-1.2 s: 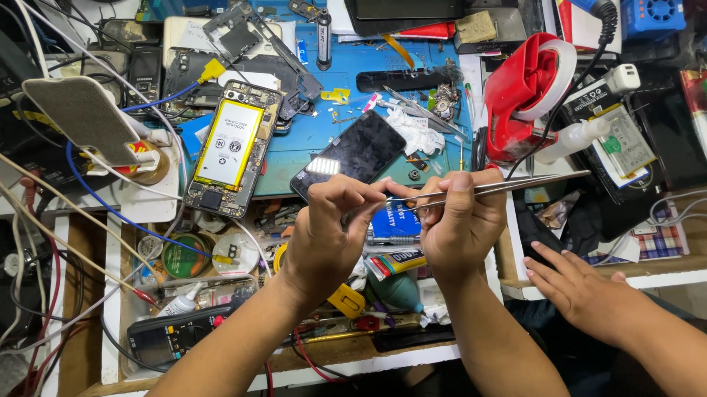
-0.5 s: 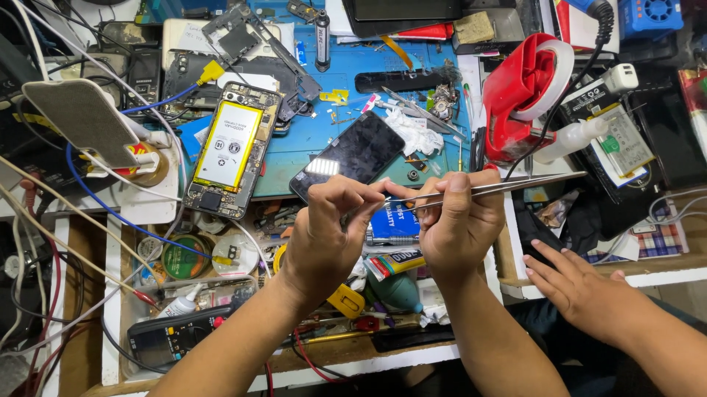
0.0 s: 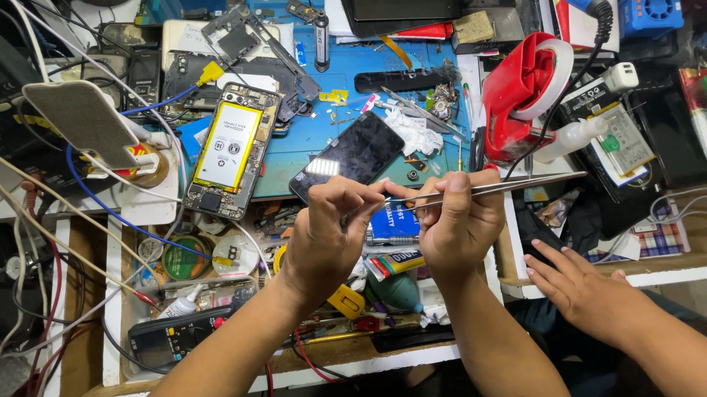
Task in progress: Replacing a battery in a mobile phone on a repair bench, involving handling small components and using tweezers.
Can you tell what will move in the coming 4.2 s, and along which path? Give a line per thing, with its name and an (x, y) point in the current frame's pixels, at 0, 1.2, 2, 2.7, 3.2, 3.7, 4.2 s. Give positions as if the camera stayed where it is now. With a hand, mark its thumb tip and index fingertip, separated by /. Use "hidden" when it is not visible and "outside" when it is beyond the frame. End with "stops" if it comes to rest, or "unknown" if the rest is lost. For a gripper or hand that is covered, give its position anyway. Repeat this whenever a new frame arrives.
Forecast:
metal tweezers: (494, 189) (469, 209) (420, 112) (429, 120) stops
tiny phone component: (388, 201) (364, 186) (350, 169) (348, 175) (344, 173) (348, 176) (373, 204)
small blue fan box: (651, 17) (651, 17) (651, 17) (651, 17) (651, 17) (677, 6) hidden
left hand: (379, 201)/(359, 202) (355, 188)/(328, 179) (336, 177)/(302, 173) (335, 186)/(294, 179) (331, 185)/(290, 182) (334, 189)/(295, 184) (357, 209)/(315, 202)
right hand: (460, 173)/(437, 187) (441, 173)/(453, 144) (437, 136)/(436, 117) (584, 150)/(624, 124) (661, 92)/(642, 98) outside/(699, 144) (683, 220)/(695, 200)

